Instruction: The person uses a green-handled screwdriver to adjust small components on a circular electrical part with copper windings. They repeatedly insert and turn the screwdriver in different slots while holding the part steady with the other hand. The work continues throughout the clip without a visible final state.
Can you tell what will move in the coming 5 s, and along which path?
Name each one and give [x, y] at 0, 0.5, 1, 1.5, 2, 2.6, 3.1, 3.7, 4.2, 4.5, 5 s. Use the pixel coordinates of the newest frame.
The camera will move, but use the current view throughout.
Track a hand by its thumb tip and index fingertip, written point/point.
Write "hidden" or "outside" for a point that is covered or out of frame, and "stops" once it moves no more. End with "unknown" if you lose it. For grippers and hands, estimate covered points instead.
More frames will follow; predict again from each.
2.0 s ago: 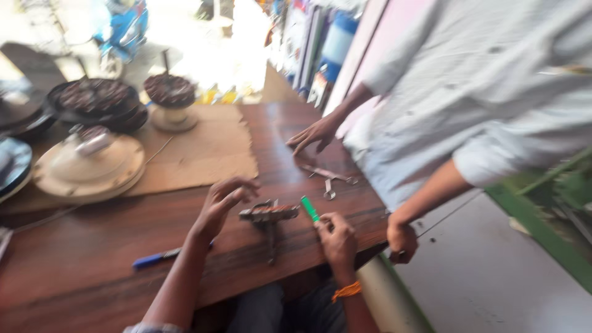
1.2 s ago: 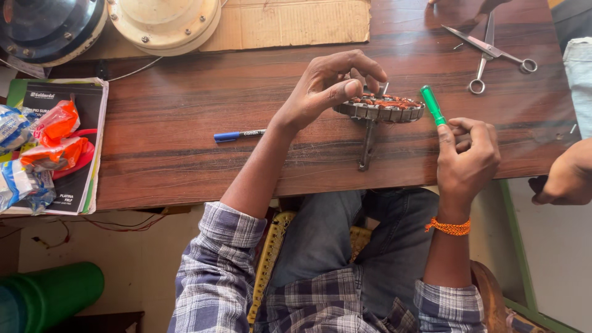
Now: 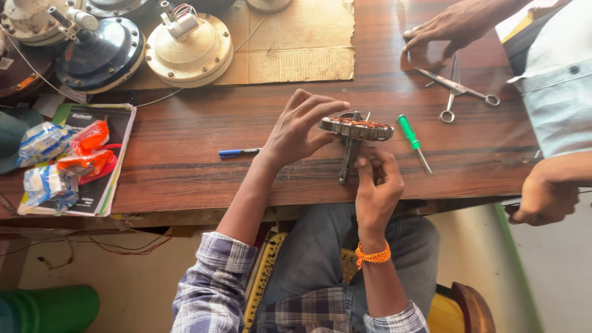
circular stator with copper windings: [356, 129] [357, 137] [342, 145] [344, 161] [342, 160] [336, 159] [326, 164] [332, 178] [343, 169] [342, 162] [338, 173]
left hand: [334, 139]/[347, 104] [351, 153]/[359, 147] [361, 144]/[358, 145] [362, 157]/[363, 128] [362, 153]/[364, 107] [363, 159]/[360, 156] [357, 156]/[344, 160] [368, 161]/[371, 110] [369, 159]/[370, 128] [364, 175]/[369, 172] [368, 164]/[361, 162]
right hand: [361, 157]/[366, 151] [384, 173]/[379, 161] [377, 123]/[380, 118] [392, 116]/[395, 113] [381, 161]/[380, 157] [396, 173]/[400, 168] [370, 127]/[368, 122] [400, 125]/[402, 121] [376, 166]/[374, 159] [379, 185]/[380, 181] [379, 137]/[382, 130]

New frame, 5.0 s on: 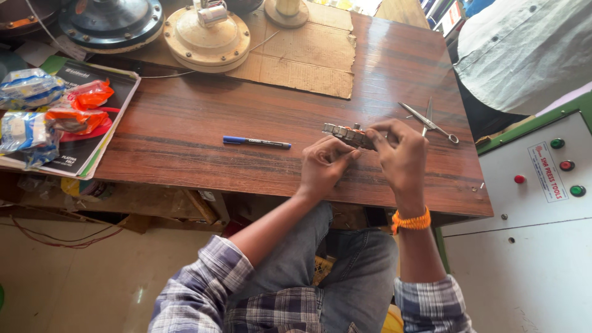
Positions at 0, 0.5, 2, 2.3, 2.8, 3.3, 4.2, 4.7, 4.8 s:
left hand: [358, 152]/[353, 150] [354, 148]/[352, 151] [357, 156]/[352, 154] [354, 148]/[345, 151] [354, 147]/[348, 146] [355, 152]/[377, 116] [355, 147]/[355, 147] [339, 143]/[335, 149] [347, 144]/[341, 134]
right hand: [370, 132]/[372, 127] [366, 124]/[366, 122] [368, 170]/[370, 165] [370, 133]/[371, 131] [371, 125]/[371, 126] [373, 152]/[374, 148] [368, 148]/[371, 147] [364, 124]/[366, 122] [370, 128]/[372, 127]

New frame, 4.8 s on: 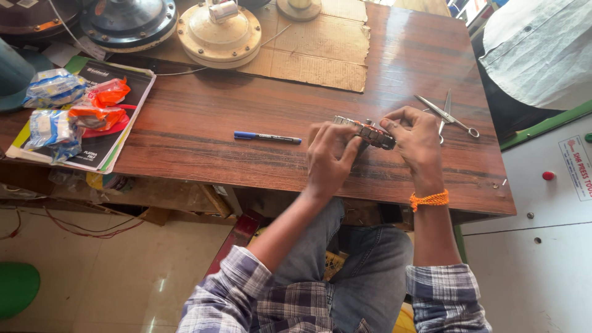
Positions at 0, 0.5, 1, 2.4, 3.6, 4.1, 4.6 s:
circular stator with copper windings: [364, 132] [371, 136] [367, 132] [378, 141] [363, 135] stops
left hand: [359, 138]/[353, 127] [374, 147]/[384, 107] [362, 155]/[373, 151] [381, 153]/[397, 119] [362, 149]/[364, 148] [363, 147]/[360, 153] [360, 145]/[356, 149]
right hand: [383, 121]/[386, 120] [382, 148]/[383, 146] [376, 185]/[377, 181] [411, 137]/[411, 135] [386, 133]/[391, 133] [376, 121]/[378, 118] [372, 115]/[374, 113]

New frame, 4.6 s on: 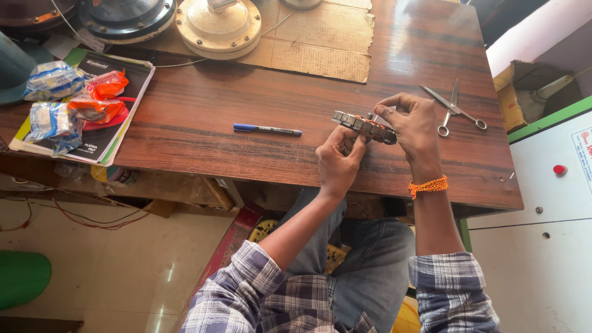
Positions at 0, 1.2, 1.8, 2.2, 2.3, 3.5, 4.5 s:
left hand: [363, 136]/[359, 140] [368, 152]/[380, 146] [370, 142]/[366, 150] [367, 138]/[365, 142] [368, 139]/[364, 142] [370, 152]/[380, 149] [367, 142]/[366, 145]
right hand: [375, 105]/[377, 103] [385, 161]/[382, 154] [385, 121]/[385, 117] [379, 113]/[380, 109] [386, 116]/[388, 113] [385, 167]/[385, 162] [381, 115]/[381, 111]

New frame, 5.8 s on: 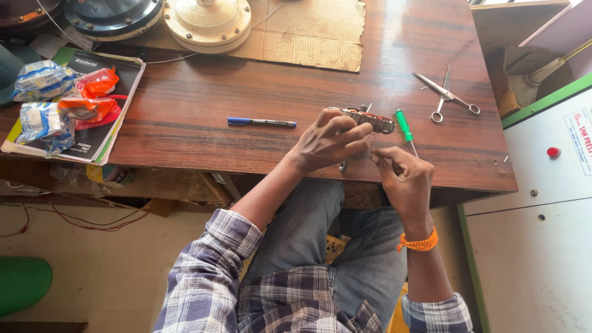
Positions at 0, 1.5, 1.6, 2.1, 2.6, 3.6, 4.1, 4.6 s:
left hand: [364, 147]/[369, 142] [373, 139]/[385, 106] [373, 138]/[392, 97] [365, 140]/[382, 126] [360, 140]/[354, 141] [377, 142]/[400, 109] [369, 134]/[391, 115] [368, 147]/[367, 144]
right hand: [377, 156]/[376, 150] [398, 113]/[400, 114] [403, 113]/[404, 112] [369, 144]/[370, 139] [393, 146]/[394, 141] [404, 133]/[405, 131] [382, 144]/[378, 137] [391, 154]/[395, 149]

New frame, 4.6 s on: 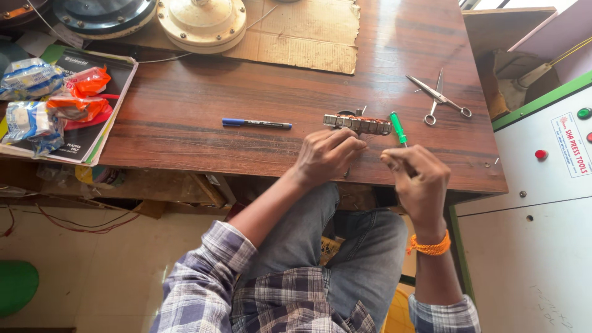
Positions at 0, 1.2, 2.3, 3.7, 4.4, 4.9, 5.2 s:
left hand: [363, 149]/[361, 146] [371, 143]/[386, 102] [356, 139]/[352, 145] [360, 147]/[379, 138] [359, 142]/[354, 142] [362, 136]/[356, 134] [372, 142]/[386, 95]
right hand: [386, 156]/[389, 152] [378, 139]/[379, 139] [370, 113]/[375, 111] [371, 149]/[371, 149] [380, 135]/[385, 132] [378, 107]/[379, 105] [395, 118]/[397, 117]

